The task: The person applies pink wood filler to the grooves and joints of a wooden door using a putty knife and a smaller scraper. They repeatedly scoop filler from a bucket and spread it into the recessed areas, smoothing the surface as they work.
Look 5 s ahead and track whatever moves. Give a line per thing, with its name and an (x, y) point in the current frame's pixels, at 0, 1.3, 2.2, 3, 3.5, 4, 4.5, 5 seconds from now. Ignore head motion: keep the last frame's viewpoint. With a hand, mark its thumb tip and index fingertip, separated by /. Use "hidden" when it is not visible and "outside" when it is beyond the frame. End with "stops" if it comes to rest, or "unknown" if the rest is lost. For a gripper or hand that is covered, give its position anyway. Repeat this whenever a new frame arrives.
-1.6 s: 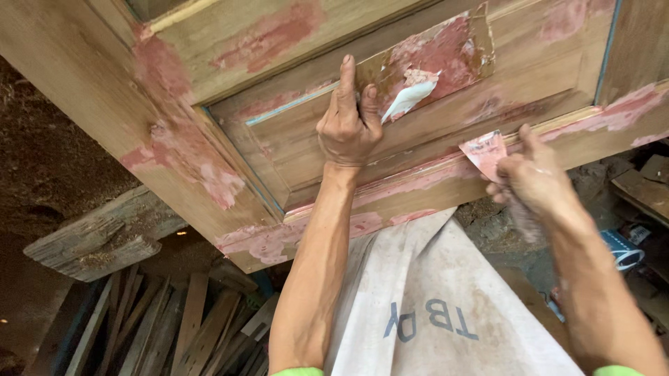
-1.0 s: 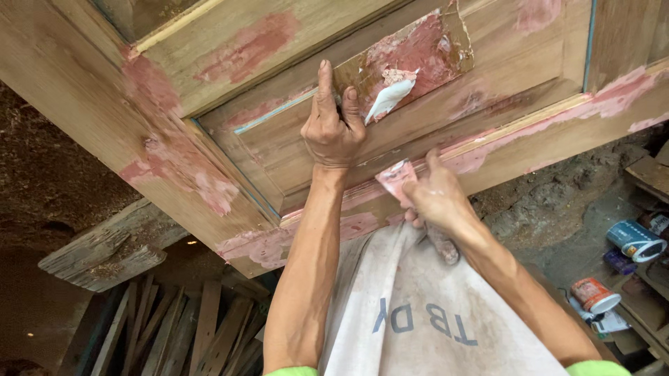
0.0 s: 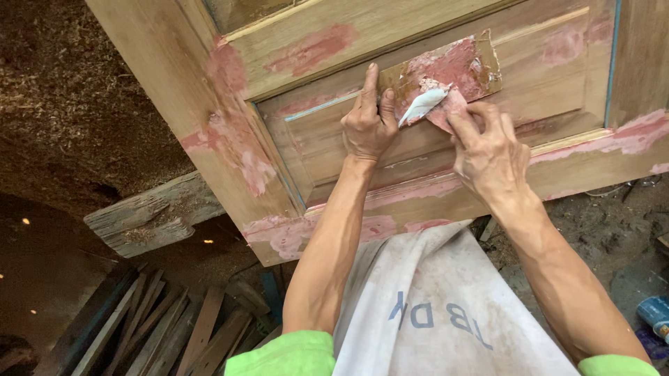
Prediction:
putty knife with pink-stained blade: (464, 129) (551, 175) (539, 175) (483, 139) (480, 126) (627, 159) (631, 154) (572, 168)
right hand: (460, 135)/(446, 114) (553, 161)/(580, 130) (538, 150)/(534, 141) (484, 147)/(466, 122) (472, 142)/(457, 119) (615, 158)/(615, 145) (621, 166)/(629, 161) (568, 149)/(604, 121)

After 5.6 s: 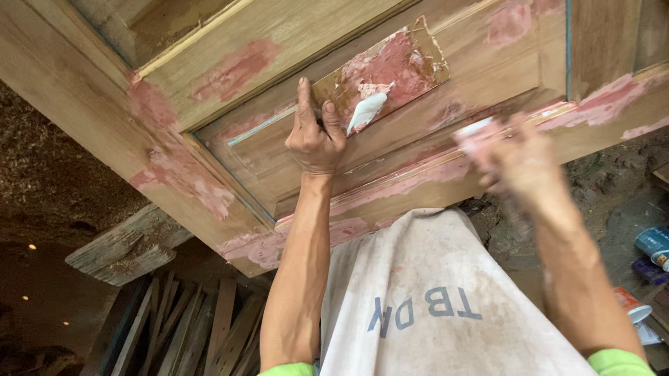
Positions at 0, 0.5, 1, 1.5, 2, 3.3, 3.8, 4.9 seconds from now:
rectangular mixing board with pink and white filler: (382, 74) (380, 77) (378, 81) (377, 85) (379, 83) (374, 87) (373, 82) (374, 90)
putty knife with pink-stained blade: (495, 165) (445, 181) (511, 178) (477, 167) (549, 163) (504, 163) (548, 143) (471, 170)
right hand: (486, 142)/(506, 126) (435, 162)/(470, 135) (502, 167)/(531, 126) (469, 151)/(468, 142) (543, 153)/(574, 112) (497, 171)/(485, 148) (551, 139)/(574, 98) (466, 156)/(484, 129)

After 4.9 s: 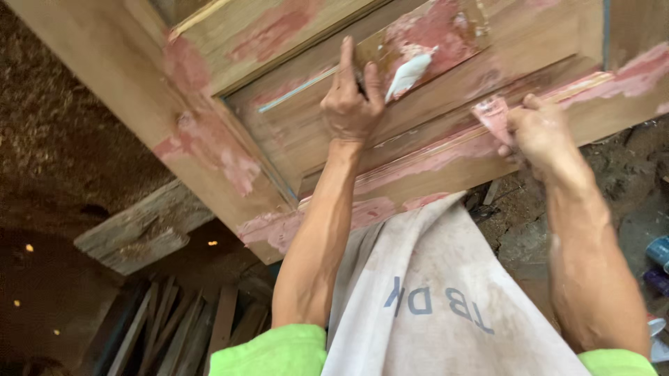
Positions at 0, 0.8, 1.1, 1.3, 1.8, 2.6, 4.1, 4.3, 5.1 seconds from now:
rectangular mixing board with pink and white filler: (420, 45) (355, 106) (362, 150) (368, 162) (310, 96) (332, 63) (336, 69) stops
putty knife with pink-stained blade: (510, 140) (474, 156) (425, 180) (422, 183) (471, 158) (498, 151) (495, 155) (482, 153) (435, 175)
left hand: (372, 63)/(344, 36) (312, 134)/(316, 127) (323, 178)/(325, 167) (328, 191)/(329, 181) (264, 120)/(270, 116) (287, 88)/(275, 84) (292, 91)/(279, 85) stops
right hand: (507, 122)/(522, 99) (457, 166)/(447, 138) (421, 188)/(406, 183) (419, 191)/(403, 187) (465, 162)/(460, 146) (493, 153)/(497, 147) (498, 137)/(495, 124) (487, 153)/(473, 135) (433, 190)/(425, 150)

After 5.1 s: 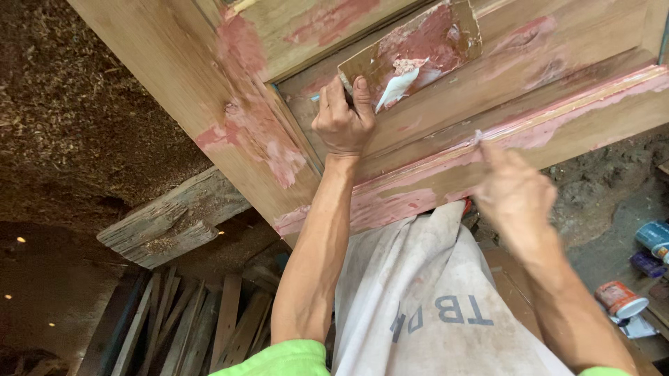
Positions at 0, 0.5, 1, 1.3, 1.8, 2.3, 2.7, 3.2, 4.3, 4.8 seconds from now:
putty knife with pink-stained blade: (495, 165) (562, 141) (493, 170) (507, 145) (409, 198) (454, 123) (471, 113) (477, 119) (487, 173) (404, 205)
left hand: (362, 76)/(343, 70) (360, 77)/(342, 72) (362, 76)/(344, 73) (359, 77)/(342, 71) (359, 78)/(342, 71) (351, 64)/(342, 75) (353, 60)/(343, 71) (357, 67)/(344, 75) (359, 70)/(348, 75) (361, 73)/(348, 74)
right hand: (493, 180)/(485, 139) (561, 131)/(586, 98) (477, 149)/(501, 122) (507, 137)/(516, 115) (399, 191)/(420, 160) (454, 129)/(444, 100) (462, 123)/(451, 104) (462, 135)/(453, 107) (487, 164)/(506, 121) (398, 193)/(431, 157)

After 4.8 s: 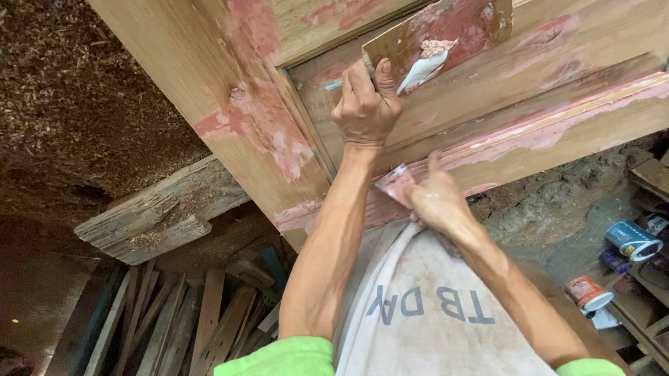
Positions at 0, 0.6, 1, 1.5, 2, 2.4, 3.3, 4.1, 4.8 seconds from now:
rectangular mixing board with pink and white filler: (438, 40) (441, 40) (443, 34) (448, 30) (445, 33) (446, 40) (441, 52) (449, 48) (419, 85)
putty knife with pink-stained blade: (416, 203) (547, 166) (487, 185) (592, 122) (428, 195) (515, 179) (560, 151) (531, 178) (492, 167)
left hand: (385, 61)/(369, 62) (386, 58)/(372, 60) (388, 58)/(370, 56) (390, 57)/(371, 61) (388, 61)/(369, 66) (390, 62)/(373, 63) (389, 68)/(373, 72) (394, 65)/(376, 70) (368, 91)/(359, 100)
right hand: (412, 190)/(443, 154) (545, 163)/(550, 144) (495, 179)/(490, 161) (601, 115)/(590, 104) (426, 183)/(451, 152) (509, 161)/(538, 130) (554, 139)/(551, 125) (527, 162)/(523, 152) (484, 173)/(479, 155)

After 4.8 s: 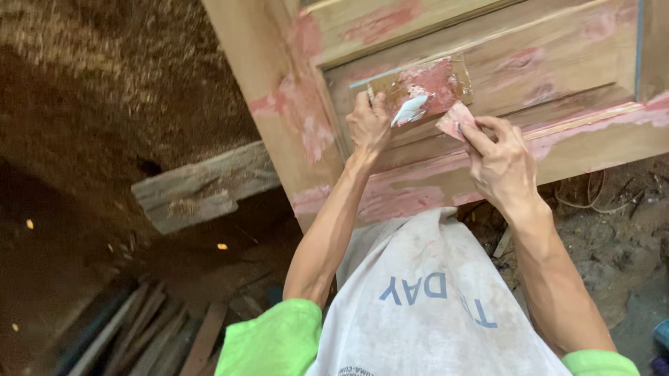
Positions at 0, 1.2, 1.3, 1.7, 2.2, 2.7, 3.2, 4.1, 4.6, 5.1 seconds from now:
rectangular mixing board with pink and white filler: (421, 90) (360, 89) (359, 86) (359, 86) (360, 86) (363, 87) (361, 88) (391, 173) (358, 144) (322, 103)
putty knife with pink-stained blade: (474, 137) (458, 171) (460, 171) (477, 173) (411, 180) (394, 191) (437, 178) (436, 198) (467, 180) (387, 196)
left hand: (382, 92)/(375, 102) (323, 97)/(322, 99) (322, 95)/(321, 98) (323, 95)/(320, 98) (323, 95)/(319, 96) (325, 95)/(321, 98) (323, 94)/(319, 97) (350, 195)/(351, 193) (319, 174)/(323, 181) (285, 120)/(292, 128)
right hand: (468, 144)/(463, 126) (452, 174)/(446, 161) (452, 180)/(450, 166) (474, 165)/(484, 139) (407, 167)/(442, 146) (390, 176)/(399, 159) (436, 164)/(446, 152) (430, 206)/(416, 198) (463, 189)/(449, 176) (380, 197)/(376, 182)

